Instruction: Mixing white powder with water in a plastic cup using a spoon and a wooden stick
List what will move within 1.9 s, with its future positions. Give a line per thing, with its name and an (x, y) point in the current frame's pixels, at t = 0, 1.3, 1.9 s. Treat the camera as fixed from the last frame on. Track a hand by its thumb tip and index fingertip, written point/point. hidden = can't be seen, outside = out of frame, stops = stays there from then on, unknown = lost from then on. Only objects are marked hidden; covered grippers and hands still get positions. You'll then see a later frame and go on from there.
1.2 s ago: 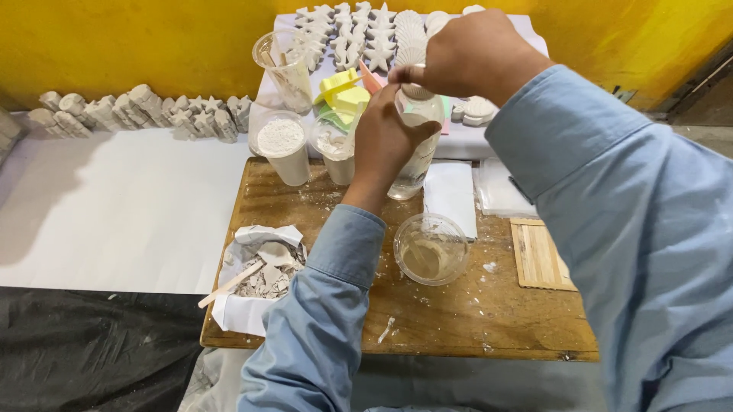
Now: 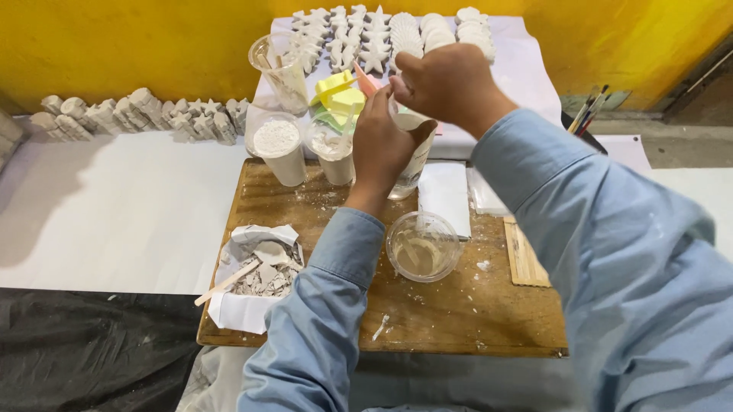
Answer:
clear plastic water bottle with white cap: (410, 143) (298, 162) (268, 175)
left hand: (438, 119)/(395, 86) (304, 129)/(265, 105) (260, 129)/(231, 121)
right hand: (396, 78)/(417, 74) (510, 213)/(508, 201) (510, 210)/(507, 199)

